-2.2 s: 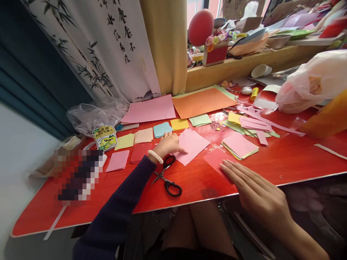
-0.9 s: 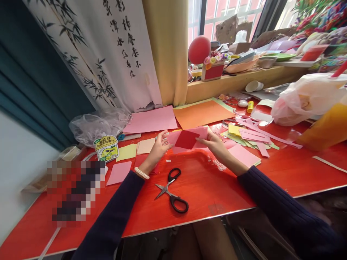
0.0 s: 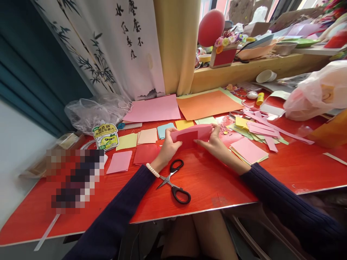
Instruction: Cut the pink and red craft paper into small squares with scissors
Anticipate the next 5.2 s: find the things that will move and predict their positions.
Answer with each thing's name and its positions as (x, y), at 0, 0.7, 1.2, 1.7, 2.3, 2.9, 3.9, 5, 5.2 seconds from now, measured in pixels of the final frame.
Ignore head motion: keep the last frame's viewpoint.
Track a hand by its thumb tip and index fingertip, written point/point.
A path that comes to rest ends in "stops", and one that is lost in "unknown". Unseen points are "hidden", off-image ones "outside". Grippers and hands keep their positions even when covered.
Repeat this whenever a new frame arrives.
red paper square: (188, 139) (186, 139) (187, 140) (187, 140) (187, 140) (188, 142) (182, 138) (179, 139) (178, 136)
left hand: (183, 142)/(177, 132) (183, 141)/(172, 133) (178, 143)/(175, 130) (178, 142)/(180, 132) (179, 140)/(175, 129) (181, 142)/(178, 139) (175, 139)/(172, 141) (174, 142)/(171, 144) (173, 140)/(169, 142)
right hand: (196, 139)/(206, 127) (200, 136)/(198, 131) (200, 139)/(203, 131) (200, 138)/(202, 132) (199, 134)/(198, 131) (199, 135)/(197, 130) (200, 135)/(197, 128) (201, 135)/(198, 128) (208, 126)/(199, 124)

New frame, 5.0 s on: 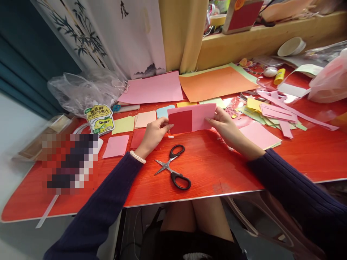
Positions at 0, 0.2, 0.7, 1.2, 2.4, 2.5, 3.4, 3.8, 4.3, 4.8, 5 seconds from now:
red paper square: (181, 122) (178, 118) (184, 121) (184, 121) (185, 122) (185, 122) (179, 124) (166, 117) (161, 118) (148, 110) (142, 107)
pink paper sheets: (195, 117) (193, 112) (200, 113) (200, 112) (200, 112) (200, 113) (194, 115) (177, 108) (173, 110) (160, 99) (154, 94)
black-handled scissors: (170, 169) (170, 169) (170, 169) (170, 169) (170, 169) (170, 169) (170, 169) (170, 169) (168, 168) (200, 160) (191, 144)
left hand: (174, 126)/(171, 128) (172, 123)/(168, 125) (179, 127)/(176, 129) (180, 127)/(178, 130) (181, 128)/(181, 128) (181, 127)/(181, 128) (189, 132)/(190, 134) (176, 123)/(175, 131) (167, 123)/(167, 133) (157, 115)/(160, 120) (153, 112)/(156, 118)
right hand: (206, 117)/(203, 110) (216, 106)/(205, 104) (194, 126)/(192, 131) (195, 127)/(195, 129) (195, 127)/(194, 127) (195, 127)/(194, 128) (191, 133)/(184, 133) (191, 136)/(191, 135) (175, 176)/(168, 161) (201, 167)/(194, 155) (183, 159)/(180, 141)

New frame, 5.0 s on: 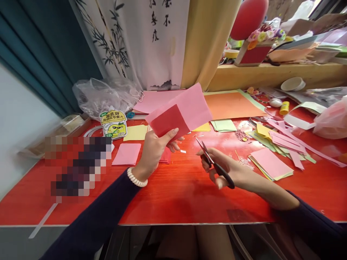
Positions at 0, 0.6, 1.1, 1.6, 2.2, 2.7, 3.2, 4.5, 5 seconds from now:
red paper square: (169, 122) (174, 128) (177, 131) (176, 131) (175, 132) (175, 132) (177, 134) (181, 139) (181, 140)
pink paper sheets: (183, 112) (186, 119) (189, 122) (188, 121) (187, 122) (186, 123) (187, 124) (189, 128) (190, 129)
black-handled scissors: (215, 165) (206, 154) (205, 154) (204, 154) stops
left hand: (180, 128)/(180, 133) (183, 134)/(184, 143) (186, 137)/(185, 147) (185, 137)/(186, 147) (185, 137)/(186, 145) (184, 137)/(186, 147) (186, 138)/(187, 146) (190, 144)/(190, 155) (189, 144)/(191, 157)
right hand: (208, 180)/(201, 160) (205, 159)/(193, 155) (203, 160)/(194, 156) (200, 160)/(196, 158) (197, 159)/(197, 160) (196, 158)/(197, 162) (195, 159)/(197, 163) (196, 155)/(196, 162) (196, 155)/(197, 163)

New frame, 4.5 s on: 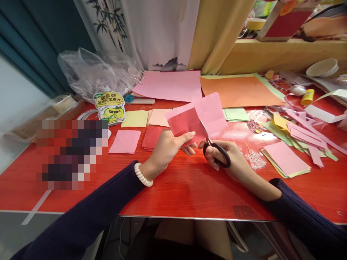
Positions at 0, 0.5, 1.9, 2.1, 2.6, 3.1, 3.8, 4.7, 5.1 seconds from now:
red paper square: (187, 126) (188, 128) (191, 131) (191, 132) (191, 132) (192, 133) (195, 136) stops
pink paper sheets: (198, 113) (199, 115) (202, 118) (202, 118) (203, 119) (204, 119) (205, 122) (205, 123) (192, 123)
black-handled scissors: (211, 144) (211, 144) (214, 143) (212, 144) (213, 143) (213, 143) (215, 142) stops
left hand: (198, 133)/(196, 145) (197, 133)/(198, 147) (201, 137)/(199, 152) (200, 137)/(198, 151) (201, 138)/(199, 154) (201, 139)/(199, 156) (204, 143)/(201, 159) stops
right hand: (204, 146)/(202, 154) (203, 146)/(203, 155) (205, 141)/(215, 160) (204, 141)/(215, 160) (204, 140)/(215, 161) (202, 142)/(217, 160) (206, 139)/(217, 162) (205, 142)/(220, 162) (208, 138)/(221, 156)

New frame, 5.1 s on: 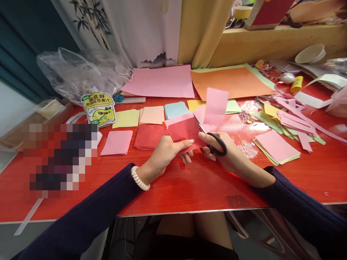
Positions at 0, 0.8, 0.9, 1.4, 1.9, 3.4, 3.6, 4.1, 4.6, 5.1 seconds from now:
red paper square: (186, 133) (189, 137) (188, 138) (189, 153) (195, 126) (171, 115) stops
pink paper sheets: (181, 118) (186, 122) (187, 121) (196, 136) (214, 116) (189, 108) (190, 108) (189, 108) (187, 106) (187, 105)
black-handled scissors: (207, 135) (209, 135) (209, 135) (214, 135) (236, 122) (206, 141) (206, 141) stops
left hand: (195, 139)/(192, 154) (199, 146)/(192, 159) (197, 147)/(191, 157) (191, 163)/(187, 167) (205, 137)/(206, 144) (184, 123)/(185, 135) stops
right hand: (197, 132)/(211, 150) (199, 131)/(212, 151) (202, 131)/(211, 151) (199, 146)/(205, 139) (210, 128)/(221, 126) (194, 145)/(196, 149) (194, 147)/(195, 149) (193, 145)/(203, 154) (192, 144)/(204, 155) (192, 142)/(205, 154)

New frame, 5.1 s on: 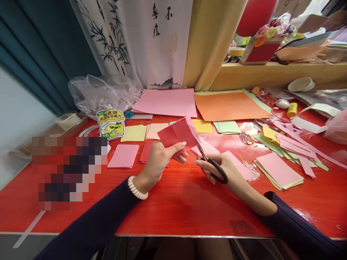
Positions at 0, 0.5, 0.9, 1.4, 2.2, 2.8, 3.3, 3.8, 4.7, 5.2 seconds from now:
red paper square: (177, 135) (180, 139) (182, 141) (183, 143) (184, 145) (185, 146) (186, 147) stops
pink paper sheets: (192, 128) (194, 132) (195, 134) (196, 136) (196, 138) (197, 138) (198, 139) (198, 140) (192, 148) (191, 148)
left hand: (187, 142)/(188, 154) (189, 145)/(189, 160) (190, 148)/(188, 163) (192, 149)/(184, 165) (192, 151)/(186, 167) (194, 153)/(187, 168) (195, 154)/(189, 169) (196, 155)/(190, 169) (197, 157)/(189, 173) (197, 157)/(188, 173)
right hand: (196, 161)/(208, 174) (194, 162)/(207, 174) (194, 159)/(208, 175) (197, 159)/(209, 176) (195, 159)/(208, 173) (196, 160)/(201, 155) (197, 158)/(200, 152) (198, 157)/(200, 150) (199, 154)/(200, 150) (197, 156)/(198, 149)

